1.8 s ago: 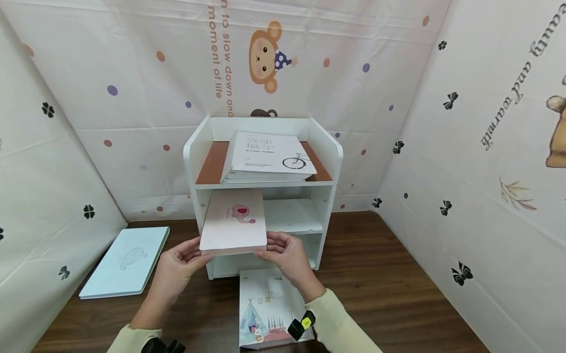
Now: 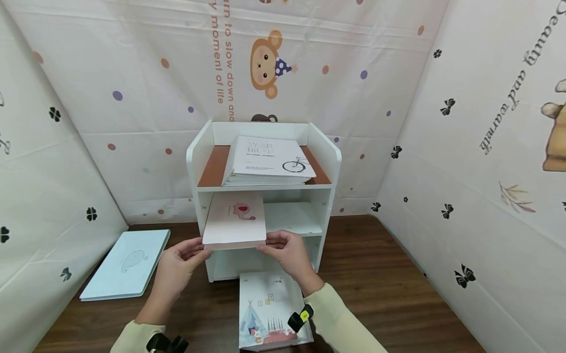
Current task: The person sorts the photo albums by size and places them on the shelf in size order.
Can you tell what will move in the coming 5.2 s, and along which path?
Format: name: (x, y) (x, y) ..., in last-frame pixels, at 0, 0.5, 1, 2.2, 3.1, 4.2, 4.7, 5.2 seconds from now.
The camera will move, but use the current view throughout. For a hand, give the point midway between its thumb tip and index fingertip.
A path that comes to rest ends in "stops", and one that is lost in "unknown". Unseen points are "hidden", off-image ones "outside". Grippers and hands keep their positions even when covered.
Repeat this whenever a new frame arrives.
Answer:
left hand: (207, 245) (207, 244) (207, 244) (207, 242) (200, 247) (165, 264) (146, 264) (130, 258)
right hand: (261, 245) (260, 243) (260, 242) (259, 240) (261, 244) (233, 274) (217, 278) (206, 277)

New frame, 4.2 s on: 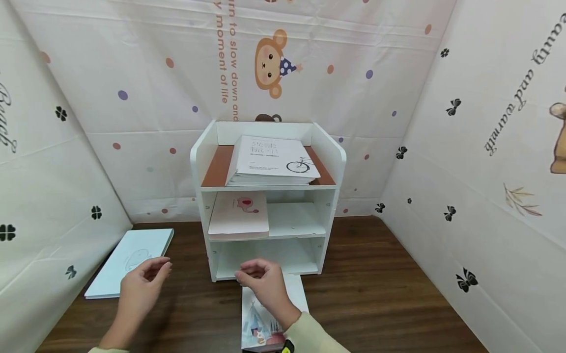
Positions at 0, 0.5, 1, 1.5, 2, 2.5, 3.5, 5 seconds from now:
left hand: (168, 263) (149, 263) (134, 257) (129, 257) (123, 257) (114, 260) (110, 267) (110, 268)
right hand: (237, 274) (220, 278) (209, 276) (193, 282) (178, 284) (171, 281) (164, 271) (152, 272)

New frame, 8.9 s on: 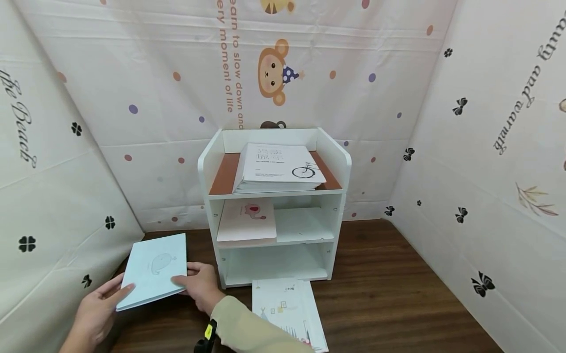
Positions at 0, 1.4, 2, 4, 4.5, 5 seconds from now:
light blue photo albums with whale cover: (155, 270) (152, 271) (153, 274) (152, 286) (154, 290) (157, 291)
left hand: (130, 282) (119, 292) (119, 294) unknown
right hand: (173, 276) (176, 275) (179, 278) (184, 296) (190, 300) (194, 303)

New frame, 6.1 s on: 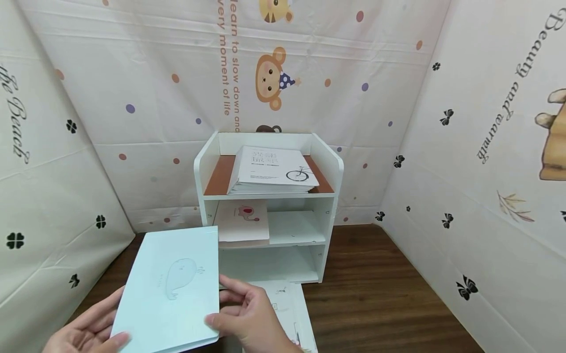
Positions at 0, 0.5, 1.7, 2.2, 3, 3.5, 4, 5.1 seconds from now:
light blue photo albums with whale cover: (172, 288) (187, 286) (220, 281) (234, 278) (256, 274) (267, 269) (276, 266) (300, 254)
right hand: (209, 300) (226, 297) (260, 293) (271, 291) (294, 287) (303, 284) (312, 279) (334, 268)

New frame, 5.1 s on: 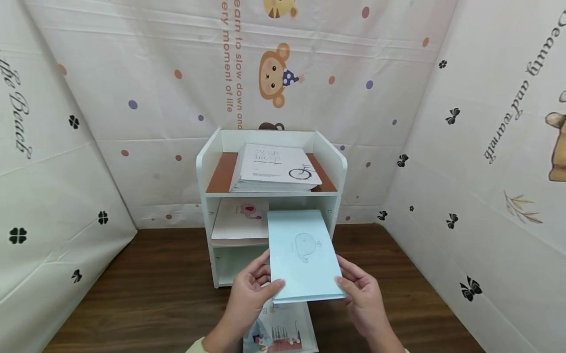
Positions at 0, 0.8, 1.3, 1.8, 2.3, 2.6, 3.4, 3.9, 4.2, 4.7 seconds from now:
light blue photo albums with whale cover: (302, 253) (308, 253) (308, 253) (307, 251) (306, 248) (305, 246) (303, 240) (302, 237) stops
left hand: (279, 266) (286, 266) (286, 265) (284, 264) (283, 260) (283, 258) (282, 253) (281, 251) stops
right hand: (337, 268) (341, 268) (341, 268) (341, 265) (339, 262) (337, 260) (337, 253) (335, 250) stops

